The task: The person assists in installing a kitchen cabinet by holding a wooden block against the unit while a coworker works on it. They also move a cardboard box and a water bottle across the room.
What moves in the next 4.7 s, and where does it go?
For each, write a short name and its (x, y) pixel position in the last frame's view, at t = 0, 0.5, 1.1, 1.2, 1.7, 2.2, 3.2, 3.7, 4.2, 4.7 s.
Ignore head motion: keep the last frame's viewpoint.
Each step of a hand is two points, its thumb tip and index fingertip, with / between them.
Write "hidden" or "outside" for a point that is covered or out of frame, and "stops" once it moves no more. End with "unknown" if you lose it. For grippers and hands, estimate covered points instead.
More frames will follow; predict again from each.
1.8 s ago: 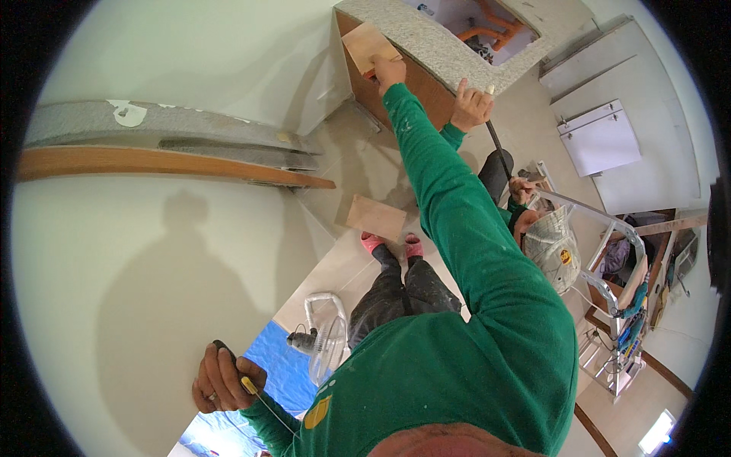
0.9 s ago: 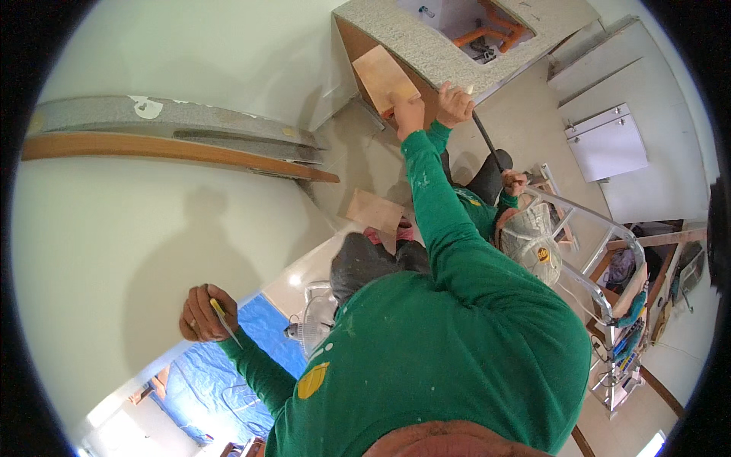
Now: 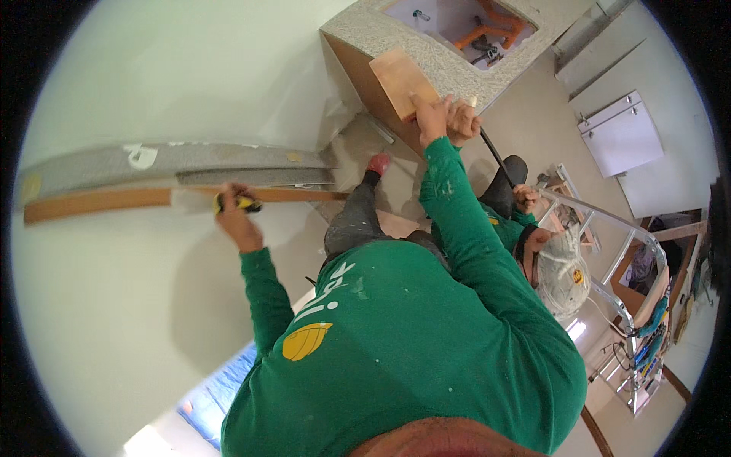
light wooden block: (403, 83) (403, 98) (399, 103) (397, 102) (395, 101) (392, 89) (403, 70) (372, 91) (365, 110) (370, 116)
putty knife with black and yellow handle: (217, 203) (334, 60) (335, 51) (333, 52) (338, 52) (334, 67) (343, 29) (352, 29) (341, 38) (347, 41)
left hand: (226, 185)/(237, 185) (354, 49)/(346, 59) (348, 45)/(346, 50) (346, 46)/(344, 50) (350, 44)/(348, 52) (344, 60)/(347, 66) (342, 34)/(343, 24) (349, 34)/(350, 24) (341, 43)/(341, 33) (345, 46)/(347, 35)
right hand: (411, 94)/(418, 93) (415, 121)/(416, 124) (408, 125)/(412, 130) (408, 124)/(410, 128) (405, 124)/(406, 127) (405, 109)/(408, 111) (405, 92)/(410, 95) (383, 100)/(389, 100) (377, 98)/(383, 96) (380, 136)/(382, 142)

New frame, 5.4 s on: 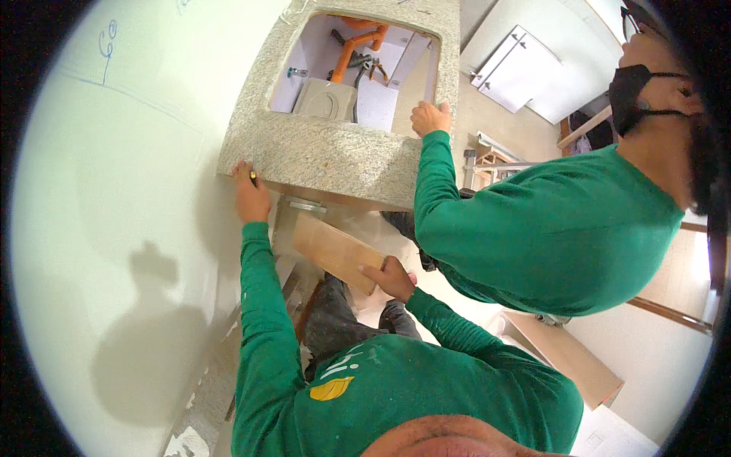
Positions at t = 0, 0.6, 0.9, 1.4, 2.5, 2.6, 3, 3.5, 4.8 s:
light wooden block: (338, 251) (352, 253) (360, 255) (376, 265) (509, 281) (511, 269) (477, 217) (379, 173) (370, 195)
putty knife with black and yellow handle: (252, 175) (249, 178) (257, 178) (303, 195) (432, 272) (445, 275) (441, 229) (352, 188) (344, 202)
left hand: (256, 176)/(248, 163) (254, 176)/(245, 165) (262, 176)/(253, 166) (307, 196)/(298, 184) (444, 274)/(435, 275) (459, 275)/(450, 275) (461, 231)/(451, 223) (374, 183)/(364, 182) (367, 203)/(356, 207)
right hand: (363, 270)/(364, 267) (375, 273)/(374, 271) (381, 274)/(381, 272) (394, 280)/(389, 278) (510, 293)/(504, 291) (513, 291)/(506, 288) (495, 269)/(486, 254) (439, 125)/(445, 104) (445, 79)/(451, 66)

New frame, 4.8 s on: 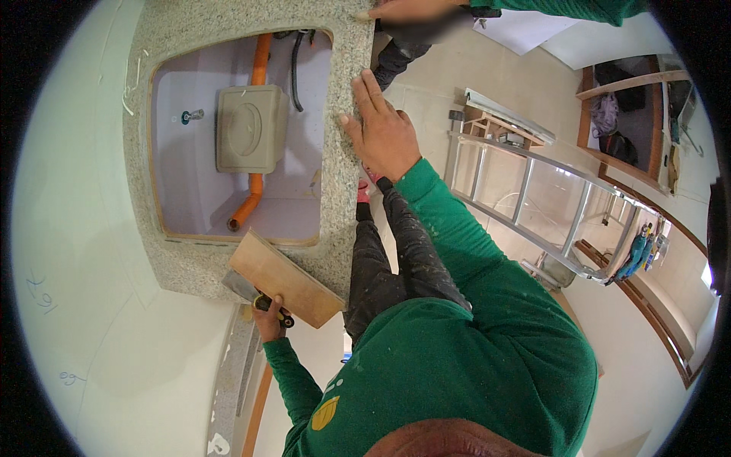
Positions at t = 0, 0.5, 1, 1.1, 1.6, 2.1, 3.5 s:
light wooden block: (286, 278) (285, 278) (286, 277) (286, 278) (286, 277) (288, 272) (208, 261)
putty knife with black and yellow handle: (259, 299) (259, 300) (260, 300) (260, 299) (260, 299) (261, 296) (198, 291)
left hand: (280, 296)/(274, 295) (279, 296)/(273, 295) (280, 294)/(275, 296) (280, 294)/(275, 296) (280, 294)/(275, 295) (283, 290)/(278, 292) (199, 275)/(202, 275)
right hand: (347, 121)/(362, 83) (343, 65)/(365, 34) (347, 71)/(372, 39) (348, 66)/(375, 34) (364, 99)/(381, 72) unknown

